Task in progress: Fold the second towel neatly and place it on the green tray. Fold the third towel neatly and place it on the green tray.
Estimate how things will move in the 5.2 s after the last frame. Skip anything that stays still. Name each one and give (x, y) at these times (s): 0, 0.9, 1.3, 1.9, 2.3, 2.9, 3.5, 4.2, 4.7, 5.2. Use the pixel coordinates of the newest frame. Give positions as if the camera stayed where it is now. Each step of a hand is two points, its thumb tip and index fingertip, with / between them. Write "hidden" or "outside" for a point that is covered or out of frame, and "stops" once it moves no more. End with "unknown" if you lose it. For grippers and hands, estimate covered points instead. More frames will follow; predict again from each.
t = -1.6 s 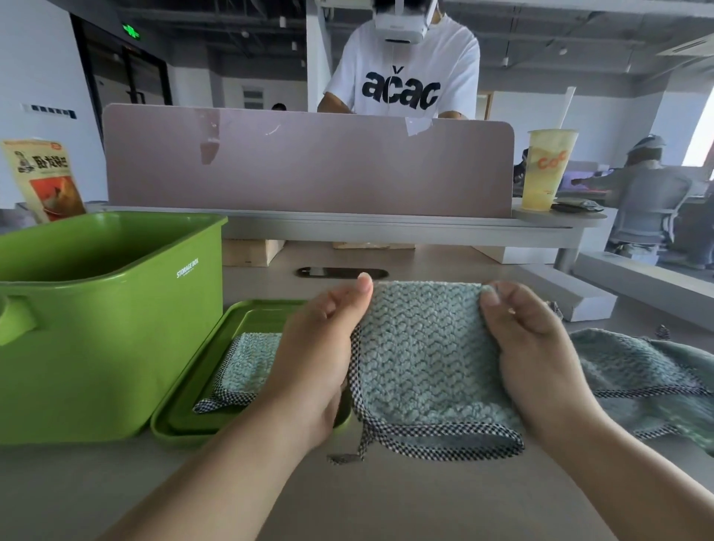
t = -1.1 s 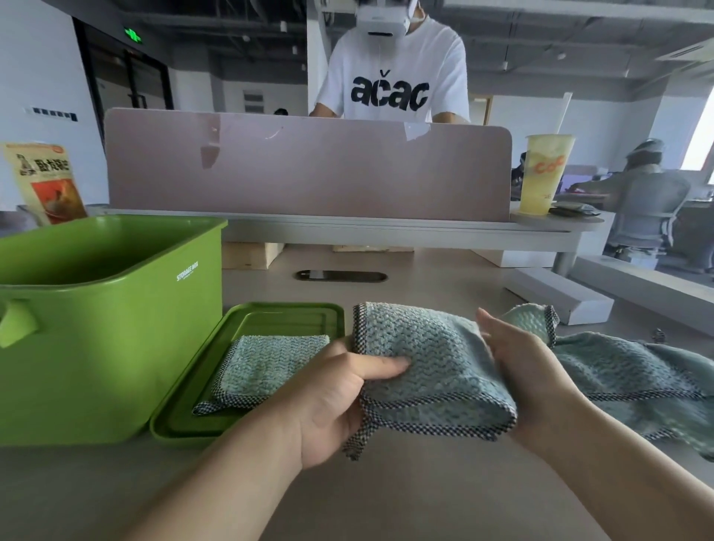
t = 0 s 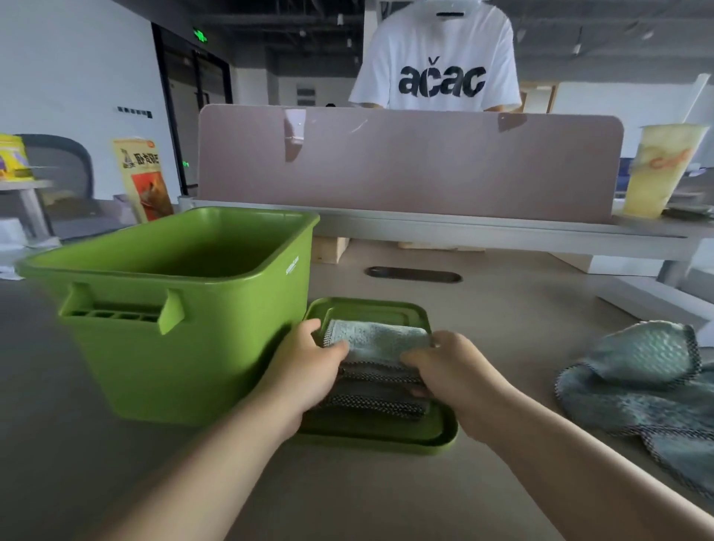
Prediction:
pale green towel with checkered trim: (377, 350) (378, 366) (373, 375) (371, 372) (370, 372) (379, 374) stops
pale green towel with checkered trim: (636, 374) (636, 374) (636, 374) (636, 374) (636, 374) (636, 374) (629, 388) (615, 313) (593, 391) (544, 394)
left hand: (346, 329)/(325, 306) (337, 332)/(344, 308) (362, 357)/(371, 327) (361, 351)/(362, 328) (357, 351)/(354, 327) (354, 344)/(352, 325) (567, 375)/(573, 359) (605, 363)/(596, 329) (563, 320)/(616, 344) (509, 325)/(554, 367)
right hand: (405, 360)/(397, 358) (405, 363)/(411, 343) (380, 363)/(380, 336) (382, 356)/(385, 330) (386, 361)/(390, 334) (468, 339)/(467, 322) (637, 377)/(625, 367) (659, 314)/(650, 297) (620, 341)/(579, 322) (602, 322)/(575, 323)

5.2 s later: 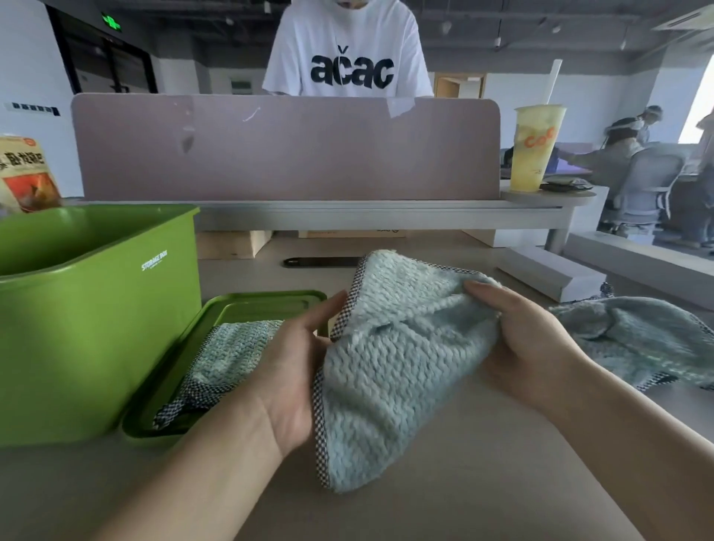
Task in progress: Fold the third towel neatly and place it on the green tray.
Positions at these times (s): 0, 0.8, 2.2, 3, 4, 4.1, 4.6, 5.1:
pale green towel with checkered trim: (399, 357) (390, 337) (415, 306) (461, 336) (409, 341) (406, 333) (386, 295) (415, 303)
left hand: (356, 295)/(400, 330) (318, 269)/(371, 292) (308, 263)/(313, 213) (422, 369)/(420, 400) (297, 248)/(286, 259) (306, 253)/(297, 255) (284, 246)/(277, 232) (278, 231)/(278, 237)
right hand: (454, 285)/(444, 290) (471, 292)/(435, 299) (525, 244)/(487, 240) (517, 235)/(473, 234) (500, 270)/(489, 258) (505, 264)/(494, 255) (500, 261)/(497, 247) (529, 256)/(521, 265)

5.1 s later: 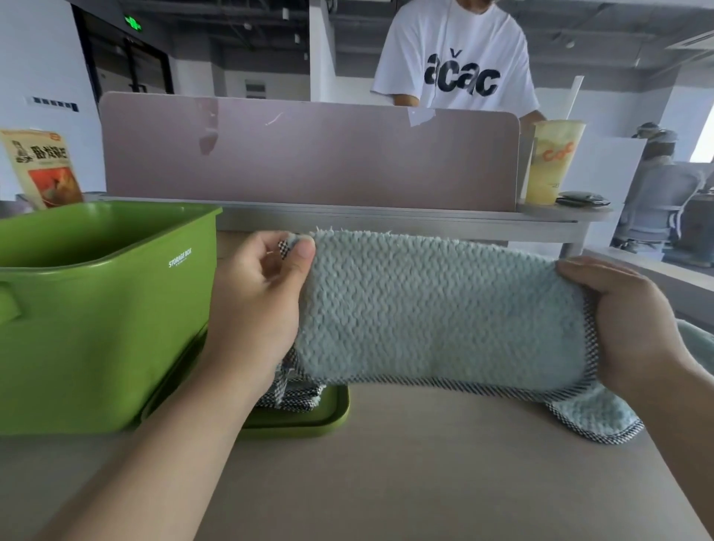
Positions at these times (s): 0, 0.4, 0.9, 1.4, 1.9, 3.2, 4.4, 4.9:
pale green towel with checkered trim: (441, 312) (412, 398) (413, 411) (448, 385) (445, 388) (421, 335) (428, 352) (329, 320)
left hand: (307, 235)/(305, 241) (359, 305)/(365, 301) (388, 303)/(399, 303) (341, 277)/(415, 325) (404, 304)/(371, 268) (392, 283)/(375, 257) (411, 337)/(414, 330) (311, 317)/(315, 298)
right hand: (553, 270)/(546, 278) (504, 353)/(504, 364) (427, 380)/(410, 380) (470, 297)/(438, 301) (461, 298)/(439, 305) (466, 294)/(469, 266) (456, 301)/(415, 323) (358, 332)/(351, 340)

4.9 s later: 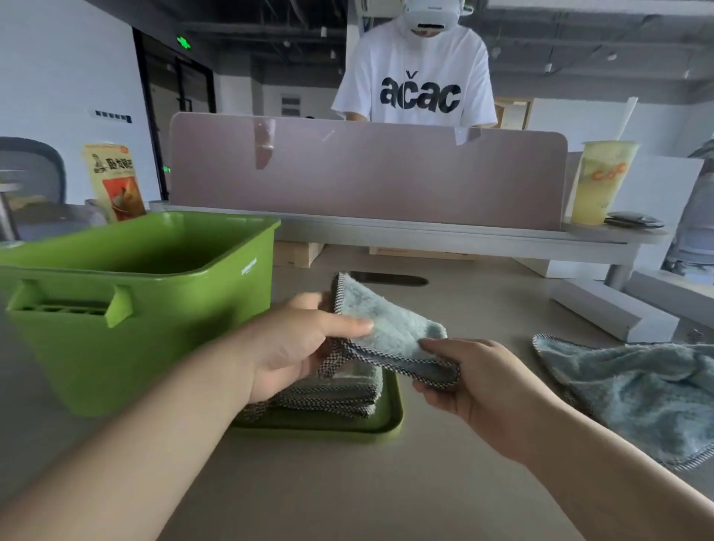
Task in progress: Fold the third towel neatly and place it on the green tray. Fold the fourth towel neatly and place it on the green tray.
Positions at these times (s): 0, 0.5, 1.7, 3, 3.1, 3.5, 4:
pale green towel with checkered trim: (390, 332) (327, 348) (324, 368) (307, 350) stops
pale green towel with checkered trim: (641, 390) (641, 390) (641, 390) outside outside outside (637, 377)
left hand: (374, 328)/(375, 310) (297, 327)/(292, 300) (314, 347)/(318, 325) (537, 393)/(535, 355) (563, 401)/(553, 358) (565, 344)/(558, 344) (542, 322)/(575, 345)
right hand: (415, 345)/(408, 352) (367, 346)/(370, 348) (330, 364)/(325, 337) (599, 386)/(601, 381) (604, 381)/(608, 388) (646, 329)/(646, 371) (567, 394)/(585, 325)

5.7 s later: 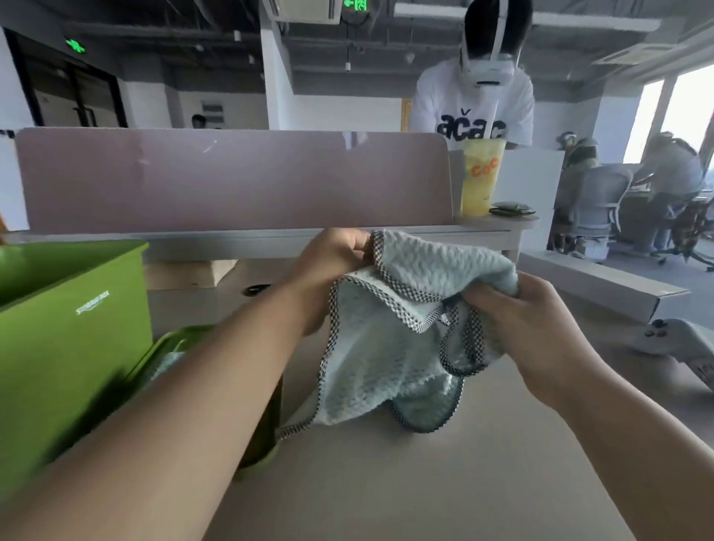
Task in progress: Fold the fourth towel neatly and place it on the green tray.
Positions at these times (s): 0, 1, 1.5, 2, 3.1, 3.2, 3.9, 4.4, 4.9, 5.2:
pale green towel with checkered trim: (407, 307) (327, 372) (309, 347) (291, 363) (297, 330) (296, 330) (309, 454) (287, 478) (291, 469) (288, 452)
left hand: (390, 267)/(400, 266) (266, 315)/(297, 336) (242, 324)/(262, 307) (187, 312)/(215, 298) (188, 276)/(192, 302) (187, 276)/(189, 303) (252, 315)/(277, 326) (289, 334)/(301, 336) (282, 305)/(280, 316) (302, 278)/(299, 289)
right hand: (454, 282)/(453, 288) (406, 271)/(363, 327) (379, 326)/(365, 334) (387, 311)/(349, 349) (419, 289)/(410, 280) (419, 286)/(411, 283) (372, 313)/(335, 395) (312, 356)/(308, 391) (278, 355)/(282, 389) (273, 321)/(290, 358)

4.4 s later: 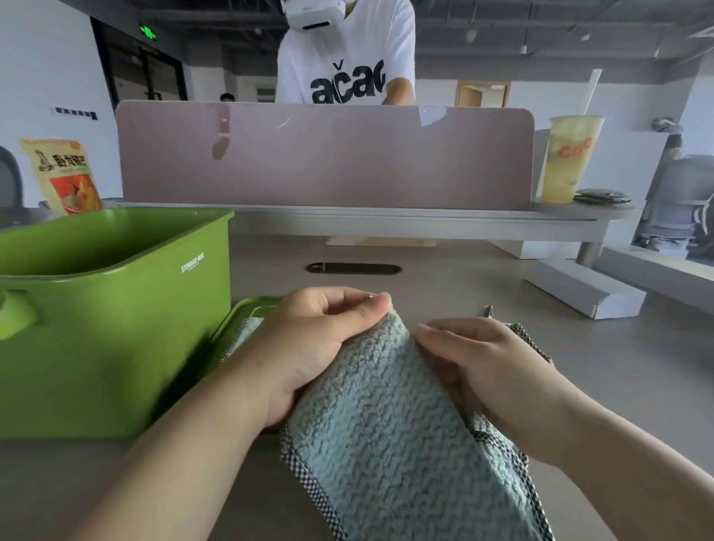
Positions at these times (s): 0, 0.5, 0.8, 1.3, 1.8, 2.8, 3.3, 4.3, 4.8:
pale green towel with checkered trim: (402, 446) (409, 438) (415, 417) (381, 415) (369, 436) (423, 379) (413, 394) (425, 398) (428, 421)
left hand: (403, 302)/(399, 308) (385, 274)/(380, 286) (417, 246)/(414, 256) (390, 156)/(385, 159) (354, 131)/(350, 127) (309, 290)/(349, 310) (396, 296)/(406, 310) (380, 340)/(400, 301) (408, 354)/(446, 328)
right hand: (408, 329)/(399, 365) (383, 324)/(380, 359) (386, 287)/(394, 328) (395, 369)/(400, 403) outside (451, 283)/(416, 286) (440, 296)/(425, 298) (441, 338)/(420, 329) (404, 317)/(413, 289)

